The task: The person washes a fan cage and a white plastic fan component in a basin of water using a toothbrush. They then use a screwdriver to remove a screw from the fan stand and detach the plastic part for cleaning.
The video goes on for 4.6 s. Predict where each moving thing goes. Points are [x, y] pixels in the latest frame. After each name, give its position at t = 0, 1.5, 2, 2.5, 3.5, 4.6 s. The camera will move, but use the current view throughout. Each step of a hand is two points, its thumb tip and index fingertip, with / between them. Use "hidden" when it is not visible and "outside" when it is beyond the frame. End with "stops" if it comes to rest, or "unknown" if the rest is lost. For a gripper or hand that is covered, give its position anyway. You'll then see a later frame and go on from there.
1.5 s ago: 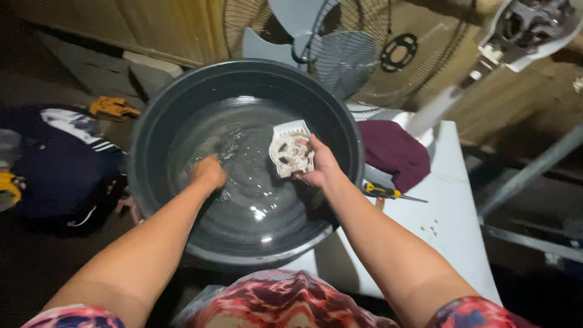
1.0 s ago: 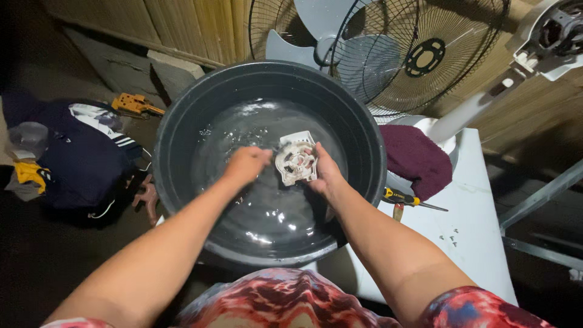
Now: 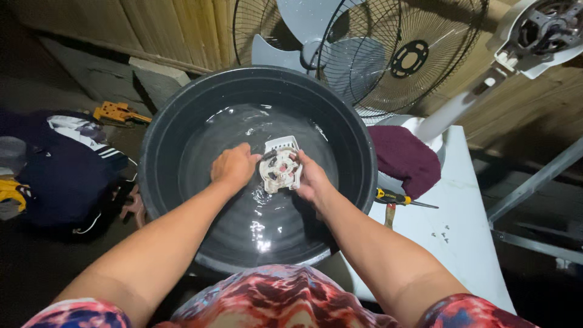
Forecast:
white plastic fan motor cover: [280, 165] [285, 160] [286, 147] [279, 151] [291, 150] [279, 153]
dark toothbrush: [264, 157] [267, 171] [281, 161] [269, 144] [235, 148] [263, 149]
left hand: [259, 156]/[248, 157] [258, 168]/[247, 167] [270, 162]/[260, 168] [262, 147]/[253, 152] [231, 155]/[221, 160] [256, 150]/[244, 156]
right hand: [300, 152]/[288, 155] [303, 147]/[292, 152] [305, 142]/[289, 143] [297, 146]/[285, 144] [306, 145]/[295, 145] [301, 141]/[288, 145]

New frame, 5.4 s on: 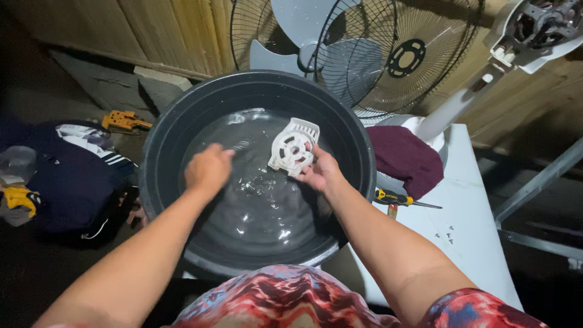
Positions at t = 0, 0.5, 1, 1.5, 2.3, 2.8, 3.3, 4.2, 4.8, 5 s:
white plastic fan motor cover: [293, 149] [283, 133] [285, 128] [299, 125] [299, 126] [307, 133] [318, 139] [312, 125] [318, 129] [312, 134]
dark toothbrush: [235, 149] [289, 142] [295, 142] [236, 169] [294, 155] [289, 155] [247, 154] [282, 144] [259, 165] [289, 137]
left hand: [230, 153]/[220, 157] [283, 141]/[281, 154] [289, 143]/[281, 151] [236, 170]/[230, 183] [284, 155]/[275, 166] [283, 158]/[273, 170] [244, 158]/[236, 165] [278, 147]/[275, 158] [253, 163]/[251, 177] [281, 140]/[278, 156]
right hand: [311, 145]/[303, 143] [305, 140]/[288, 137] [314, 127]/[296, 123] [324, 124]/[307, 121] [305, 140]/[306, 128] [303, 151]/[304, 137] [310, 153]/[315, 141] [305, 145]/[313, 128] [314, 146]/[318, 131] [307, 151]/[310, 135]

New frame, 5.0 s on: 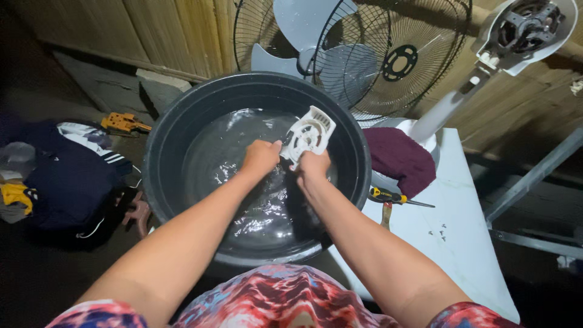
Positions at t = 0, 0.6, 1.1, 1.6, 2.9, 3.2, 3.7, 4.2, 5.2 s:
white plastic fan motor cover: [308, 137] [311, 122] [312, 123] [307, 140] [301, 141] [299, 141] [312, 149] [296, 165] [300, 159]
dark toothbrush: [285, 140] [286, 133] [284, 145] [275, 158] [300, 155] [304, 151] [285, 166] [285, 163] [294, 156]
left hand: [278, 143]/[275, 159] [282, 134]/[279, 149] [286, 147]/[282, 156] [269, 159]/[259, 170] [295, 156]/[285, 165] [298, 148]/[289, 157] [280, 162]/[270, 169] [278, 164]/[267, 173] [301, 159]/[293, 157]
right hand: [303, 153]/[306, 138] [305, 138]/[308, 125] [307, 139]/[307, 127] [306, 149]/[304, 143] [318, 134]/[300, 134] [314, 137]/[299, 138] [324, 143]/[313, 142] [302, 165]/[298, 168] [306, 139]/[287, 141]

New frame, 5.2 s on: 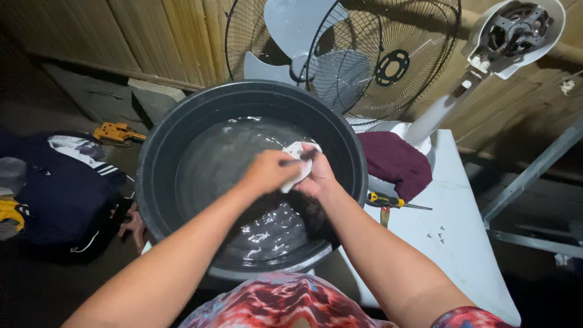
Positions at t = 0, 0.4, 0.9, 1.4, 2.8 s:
white plastic fan motor cover: [298, 164] [295, 169] [299, 134] [294, 139] [340, 149]
dark toothbrush: [291, 162] [229, 168] [297, 139] [285, 126] [292, 192]
left hand: [298, 165]/[290, 163] [234, 171]/[228, 177] [290, 142]/[283, 151] [277, 126]/[271, 136] [292, 202]/[280, 200]
right hand: [303, 145]/[284, 146] [311, 157]/[298, 155] [316, 126]/[301, 123] [311, 128]/[297, 126] [361, 141]/[348, 134]

